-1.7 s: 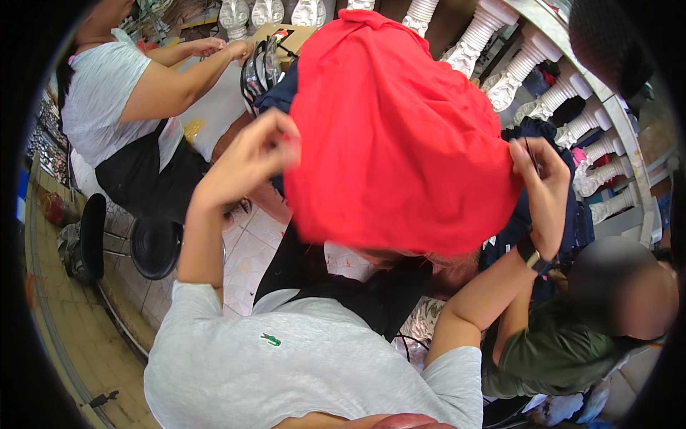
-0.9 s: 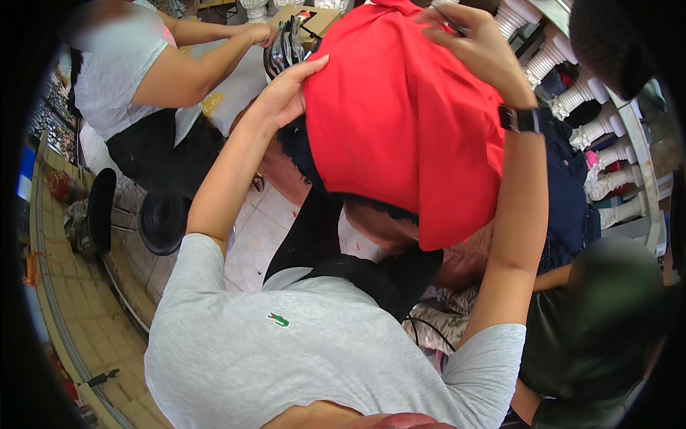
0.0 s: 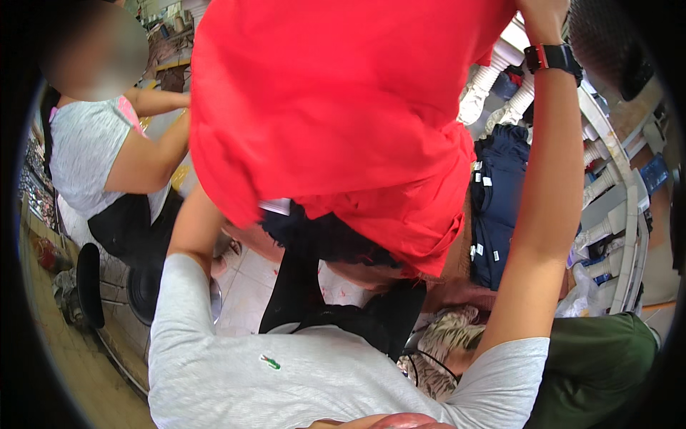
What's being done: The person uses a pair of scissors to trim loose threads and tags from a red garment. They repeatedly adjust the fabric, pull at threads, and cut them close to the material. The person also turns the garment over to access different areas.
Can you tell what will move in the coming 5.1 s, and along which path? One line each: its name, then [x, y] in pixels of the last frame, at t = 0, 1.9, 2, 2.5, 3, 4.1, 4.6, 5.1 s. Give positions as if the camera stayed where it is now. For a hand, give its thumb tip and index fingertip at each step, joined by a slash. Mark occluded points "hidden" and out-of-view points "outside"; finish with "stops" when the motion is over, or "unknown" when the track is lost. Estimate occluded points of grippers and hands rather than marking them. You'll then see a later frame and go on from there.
red T-shirt: [338, 97] [427, 57] [430, 67] [403, 64] [423, 46] hidden hidden hidden
red T-shirt: [407, 223] [407, 223] [407, 223] [407, 223] [407, 223] [407, 223] [389, 158] [390, 159]
black thread snips: hidden hidden hidden hidden hidden [496, 151] [460, 213] [446, 256]
right hand: outside [614, 52]/[612, 54] [612, 50]/[611, 51] [566, 33]/[566, 29] [572, 49]/[574, 44] [477, 145]/[477, 144] [437, 203]/[442, 190] [418, 250]/[427, 234]

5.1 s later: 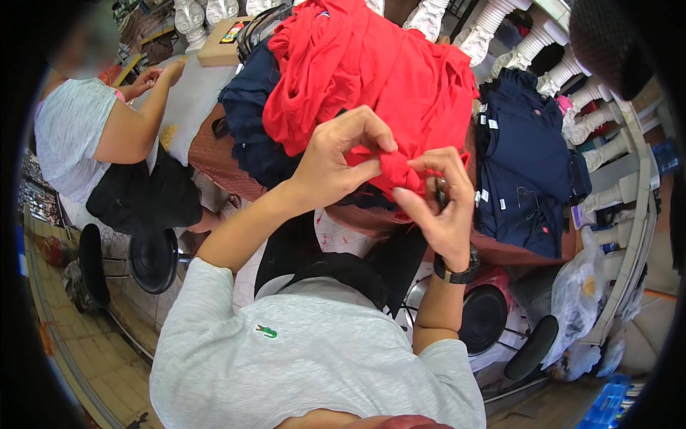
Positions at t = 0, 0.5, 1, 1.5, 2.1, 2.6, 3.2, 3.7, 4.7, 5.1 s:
red T-shirt: [375, 91] [375, 100] [368, 92] [366, 78] [365, 68] [362, 70] [364, 74] [366, 78] stops
black thread snips: [441, 193] [516, 158] [383, 175] [429, 111] [418, 122] [400, 139] [401, 135] [412, 130] [370, 155] [367, 157]
left hand: [378, 161]/[383, 144] [311, 137]/[303, 117] [301, 146]/[290, 99] [331, 100]/[331, 40] [369, 112]/[361, 110] [361, 110]/[356, 111] [367, 122]/[363, 118] [367, 118]/[367, 103] [364, 111]/[367, 114] [363, 117]/[363, 123]
right hand: [407, 186]/[416, 167] [502, 147]/[513, 135] [355, 173]/[357, 163] [395, 92]/[397, 102] [390, 112]/[390, 113] [376, 123]/[377, 120] [378, 113]/[383, 121] [380, 118]/[389, 113] [389, 135]/[358, 155] [382, 129]/[357, 152]

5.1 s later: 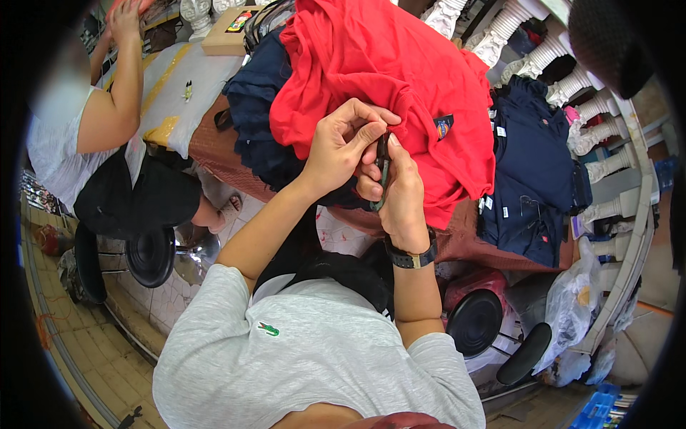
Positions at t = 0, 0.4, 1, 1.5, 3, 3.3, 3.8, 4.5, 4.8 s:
red T-shirt: [391, 86] [392, 83] [391, 83] [388, 86] [391, 85] [391, 86] [388, 85] [387, 70] [392, 69]
black thread snips: [382, 164] [386, 159] [387, 162] [430, 158] [401, 168] [402, 169] [449, 130] [461, 126] [461, 134]
left hand: [381, 122]/[380, 128] [383, 129]/[384, 133] [386, 134]/[383, 141] [390, 149]/[388, 128] [394, 134]/[390, 135] [395, 136]/[389, 137] [385, 141]/[367, 113] [413, 122]/[409, 104] [409, 116]/[403, 110]
right hand: [399, 136]/[371, 157] [405, 131]/[382, 154] [404, 128]/[385, 151] [411, 144]/[417, 135] [412, 140]/[391, 170] [408, 139]/[397, 173] [427, 110]/[429, 124] [440, 103]/[431, 108] [438, 111]/[429, 114]

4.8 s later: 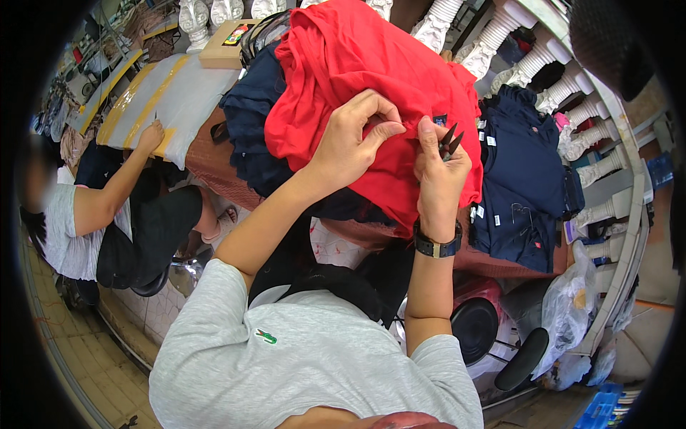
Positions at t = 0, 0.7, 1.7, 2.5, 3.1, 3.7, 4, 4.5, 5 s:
red T-shirt: [381, 84] [378, 86] [381, 94] [378, 102] [372, 84] [373, 85] [375, 91] [374, 92] [380, 99]
black thread snips: [448, 145] [444, 148] [440, 167] [422, 159] [452, 136] [431, 159] [415, 173] [429, 175] [386, 190]
left hand: [397, 129]/[392, 123] [406, 142]/[397, 124] [379, 129]/[379, 134] [363, 173]/[351, 135] [370, 134]/[379, 94] [363, 130]/[377, 100] [373, 136]/[378, 114] [382, 154]/[385, 139] [374, 143]/[369, 139]
right hand: [425, 123]/[417, 126] [421, 126]/[414, 128] [413, 141]/[414, 156] [398, 142]/[405, 153] [428, 111]/[439, 113] [401, 140]/[399, 142] [388, 144]/[399, 125] [391, 151]/[399, 147] [408, 161]/[366, 186]

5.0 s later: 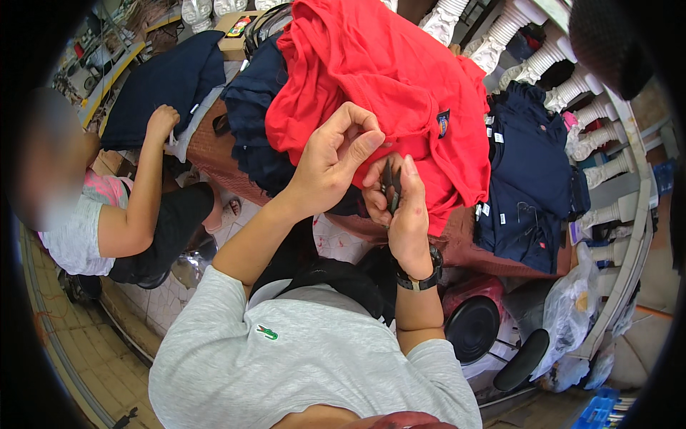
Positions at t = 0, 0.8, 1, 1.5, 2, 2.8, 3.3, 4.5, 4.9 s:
black thread snips: [390, 186] [393, 179] [391, 172] [444, 154] [438, 153] [436, 165] [435, 166] [377, 194] [416, 159]
left hand: [379, 137]/[374, 132] [383, 154]/[379, 152] [382, 152]/[376, 153] [357, 135]/[358, 121] [380, 148]/[388, 126] [376, 139]/[375, 138] [372, 143]/[371, 137] [367, 150]/[361, 147] [381, 148]/[385, 132]
right hand: [415, 157]/[370, 181] [406, 142]/[379, 175] [405, 145]/[381, 181] [414, 135]/[419, 122] [408, 134]/[413, 126] [395, 148]/[410, 131] [396, 147]/[409, 136] [383, 174]/[368, 197] [394, 157]/[399, 140]

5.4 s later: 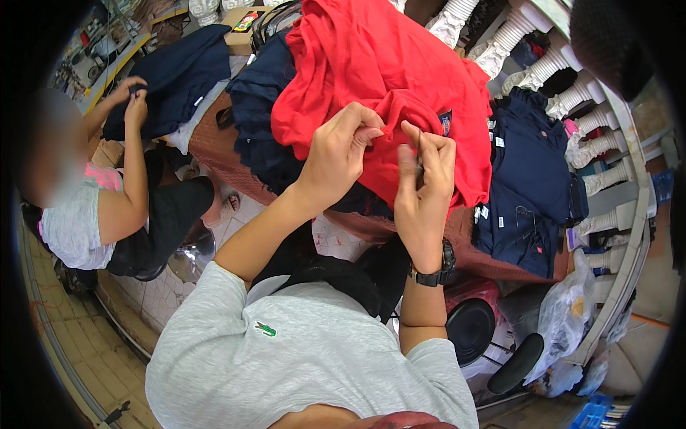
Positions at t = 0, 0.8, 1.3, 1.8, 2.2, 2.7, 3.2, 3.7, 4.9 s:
red T-shirt: [386, 86] [386, 93] [384, 99] [396, 105] [388, 109] [392, 115] [388, 115] [397, 116] [401, 75]
black thread snips: [419, 172] [378, 166] [420, 163] [489, 97] [467, 79] [469, 90] [478, 92] [458, 100] [410, 147]
left hand: [375, 127]/[372, 125] [372, 132]/[371, 132] [361, 174]/[342, 149] [383, 71]/[388, 33] [376, 53]/[380, 11] [403, 65]/[404, 50] [397, 52]/[400, 56] [405, 88]/[414, 71] [394, 106]/[402, 96]
right hand: [402, 147]/[405, 141] [387, 146]/[371, 174] [388, 153]/[400, 155] [464, 77]/[457, 81] [442, 81]/[442, 60] [433, 80]/[441, 74] [451, 83]/[444, 82] [434, 85]/[426, 89] [427, 130]/[389, 148]

